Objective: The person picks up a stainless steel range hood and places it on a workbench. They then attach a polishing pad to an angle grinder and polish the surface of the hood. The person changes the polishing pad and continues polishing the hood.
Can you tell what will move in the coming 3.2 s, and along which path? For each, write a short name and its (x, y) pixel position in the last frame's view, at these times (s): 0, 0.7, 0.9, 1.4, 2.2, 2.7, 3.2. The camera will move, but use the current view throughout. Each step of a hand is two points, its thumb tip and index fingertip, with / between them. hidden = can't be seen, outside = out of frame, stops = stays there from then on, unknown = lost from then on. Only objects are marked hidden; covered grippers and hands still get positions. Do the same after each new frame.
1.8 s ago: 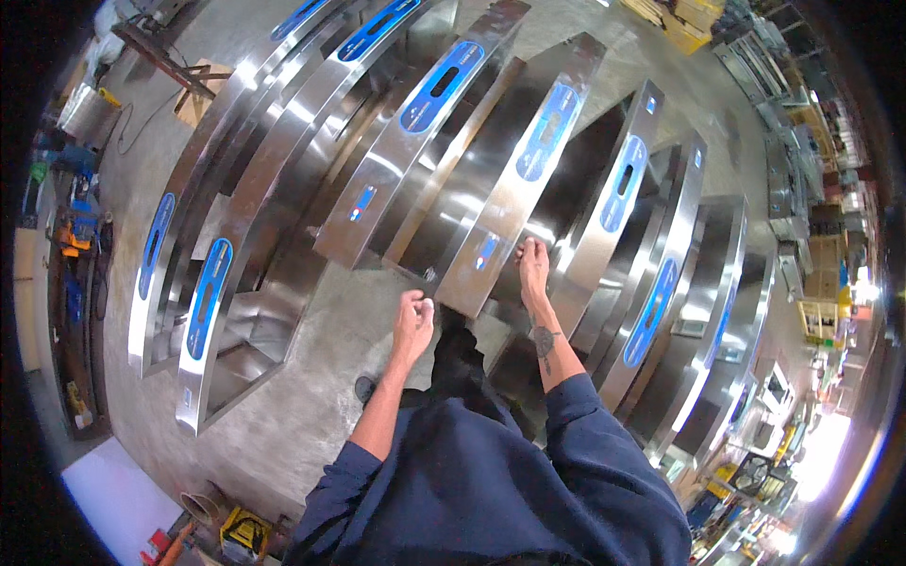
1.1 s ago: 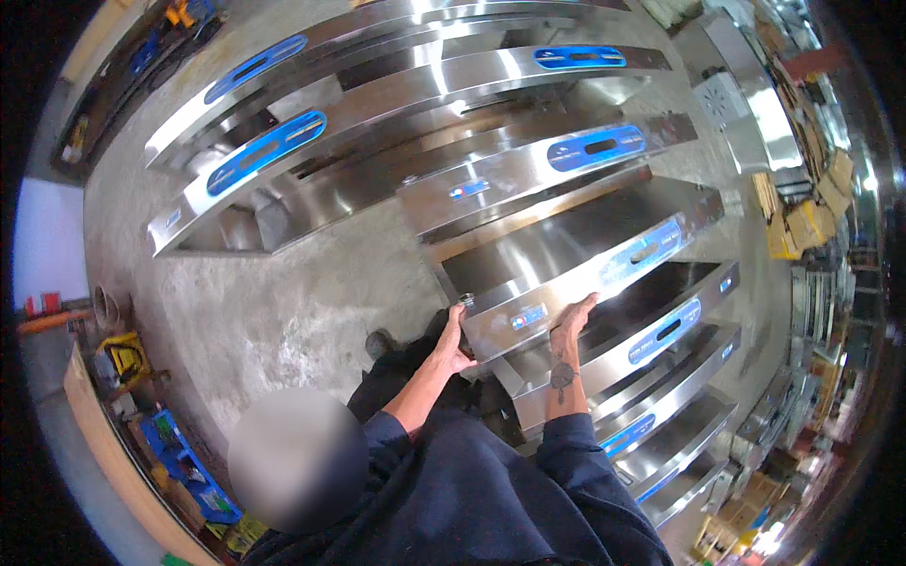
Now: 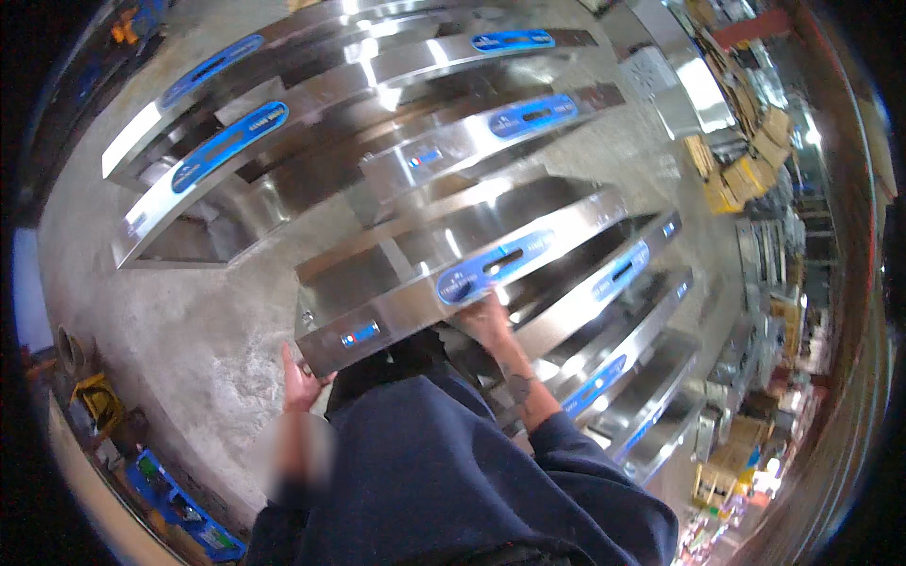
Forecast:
stainless steel range hood: (453, 269) (441, 263) (432, 270) (414, 288) (363, 306) (319, 324) (274, 316)
left hand: (278, 344)/(313, 347) (304, 366)/(311, 349) (284, 383)/(288, 362) (236, 401)/(245, 382) (215, 402)/(224, 380) (200, 415)/(205, 394) (181, 411)/(182, 391)
right hand: (483, 286)/(467, 284) (600, 228)/(586, 220) (579, 241)/(581, 227) (577, 263)/(558, 256) (354, 421)/(371, 379) (257, 455)/(250, 425) (203, 458)/(205, 434)

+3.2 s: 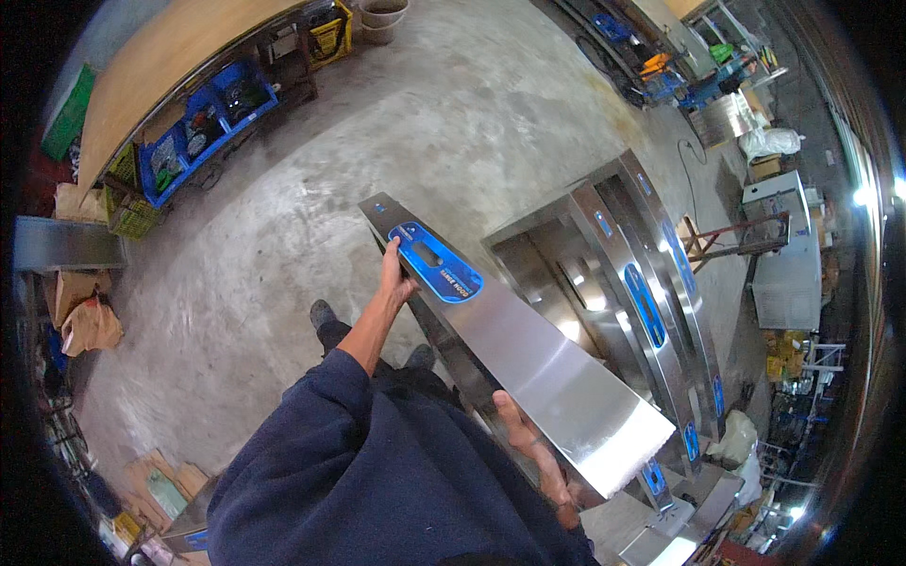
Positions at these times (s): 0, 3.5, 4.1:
stainless steel range hood: (510, 354) (179, 17) (152, 3)

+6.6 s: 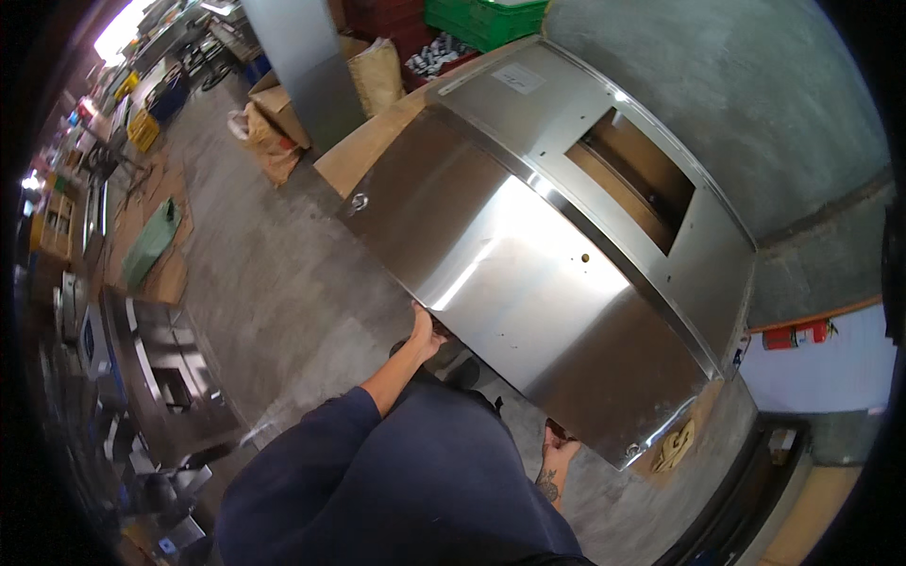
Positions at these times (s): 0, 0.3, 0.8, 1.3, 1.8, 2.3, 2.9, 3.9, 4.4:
stainless steel range hood: (545, 255) (549, 243) (559, 237) stops
left hand: (414, 295)/(445, 305) (411, 282)/(438, 296) (390, 335)/(381, 345) (288, 377)/(289, 380) (297, 383)/(301, 377) (289, 441)/(288, 435) (284, 443)/(284, 442) (288, 498)/(277, 486) (268, 500)/(263, 502)
right hand: (581, 425)/(573, 415) (577, 414)/(563, 405) (533, 429)/(523, 427) (397, 397)/(393, 397) unknown

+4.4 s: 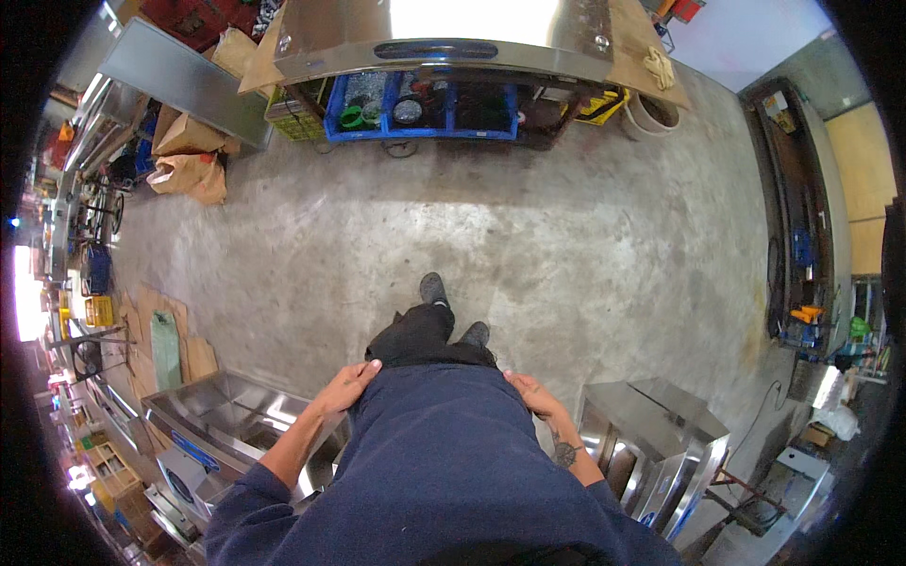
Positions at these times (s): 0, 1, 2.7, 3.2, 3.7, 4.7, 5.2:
green and grey angle grinder: hidden hidden (529, 89) (536, 127) (536, 125) (478, 185) (483, 191)
pink polishing pad: hidden hidden (524, 70) (535, 102) (537, 102) (467, 152) (480, 167)
left hand: (376, 362)/(380, 385) (404, 266)/(395, 289) unknown
right hand: (507, 370)/(499, 389) (550, 228)/(557, 246) (548, 119)/(546, 122) (552, 162)/(555, 166) (528, 142)/(547, 138) (491, 207)/(489, 208) (474, 148)/(472, 153)

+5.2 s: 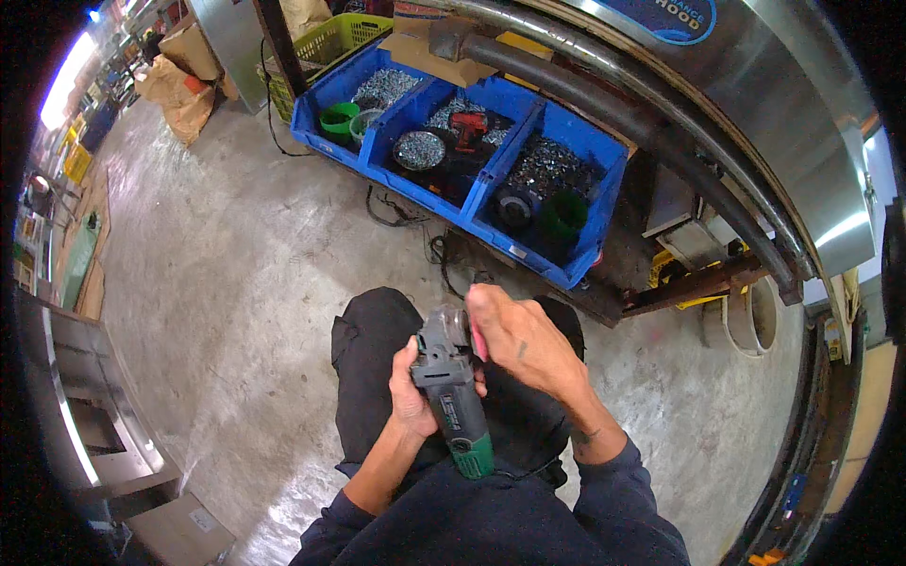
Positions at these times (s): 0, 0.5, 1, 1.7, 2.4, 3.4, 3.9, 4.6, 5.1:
pink polishing pad: (477, 337) (470, 328) (463, 320) (448, 325) (447, 327) (448, 328) (452, 328) (446, 335) (449, 335)
metal grinder lock nut: hidden hidden (469, 322) (453, 325) (447, 328) (446, 328) (451, 329) (448, 337) (448, 337)
left hand: (402, 335)/(468, 340) (415, 329)/(464, 323) (405, 330)/(457, 326) (418, 333)/(463, 344) (416, 334)/(463, 342) (417, 335)/(463, 344) (418, 335)/(468, 345) (418, 338)/(463, 353) (417, 339)/(460, 357)
right hand: (484, 297)/(477, 297) (455, 294)/(456, 295) (467, 355)/(452, 358) (488, 321)/(473, 314) (462, 336)/(455, 326) (463, 330)/(456, 321) (474, 329)/(464, 314) (464, 355)/(452, 333) (466, 360)/(449, 332)

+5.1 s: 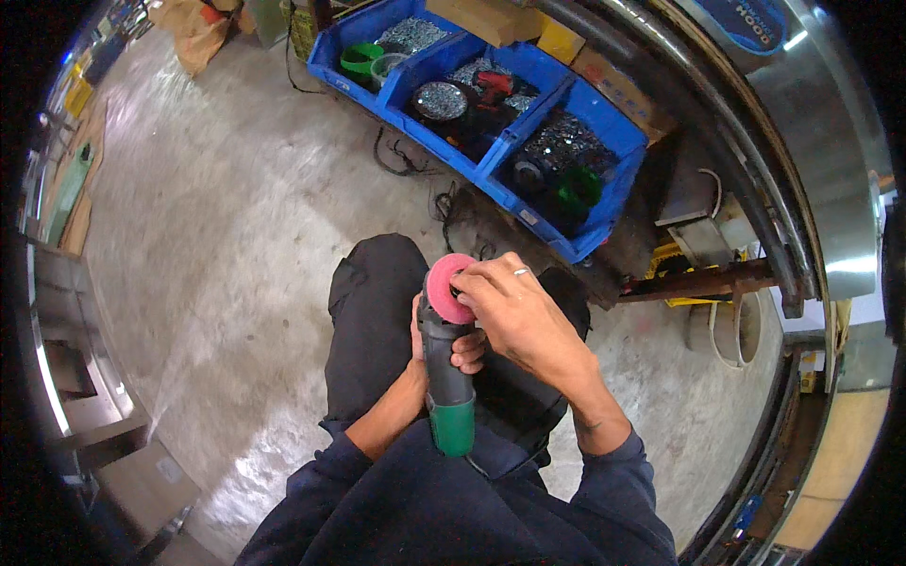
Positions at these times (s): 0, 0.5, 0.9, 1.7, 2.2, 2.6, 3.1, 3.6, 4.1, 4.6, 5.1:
green and grey angle grinder: (447, 368) (442, 368) (441, 367) (440, 369) (438, 377) (435, 387) (434, 385) (435, 383) (433, 386) (426, 397) (436, 396)
pink polishing pad: (454, 289) (451, 284) (440, 288) (491, 252) hidden hidden hidden hidden hidden hidden hidden
metal grinder lock nut: (459, 289) (460, 285) (497, 264) hidden hidden hidden hidden hidden hidden hidden hidden
dark round abrasive disc: (528, 174) (528, 174) (528, 174) (528, 174) (528, 174) (528, 174) (532, 172) (562, 208) (553, 165) (530, 161) (552, 157)
left hand: (415, 291)/(462, 314) (408, 293)/(455, 308) (428, 307)/(449, 324) (430, 321)/(459, 322) (429, 334)/(451, 331) (417, 342)/(449, 344) (406, 336)/(449, 342) (418, 337)/(449, 342) (417, 349)/(444, 351) (407, 358)/(436, 361) (412, 360)/(440, 362)
right hand: (474, 316)/(461, 283) (473, 311)/(466, 281) (497, 266)/(495, 251) (518, 246)/(517, 229) (553, 215)/(554, 213) (525, 188)/(524, 180) (524, 189)/(524, 182) (557, 218)/(561, 215) (539, 178)/(543, 170) (520, 183)/(532, 160) (521, 184)/(531, 168)

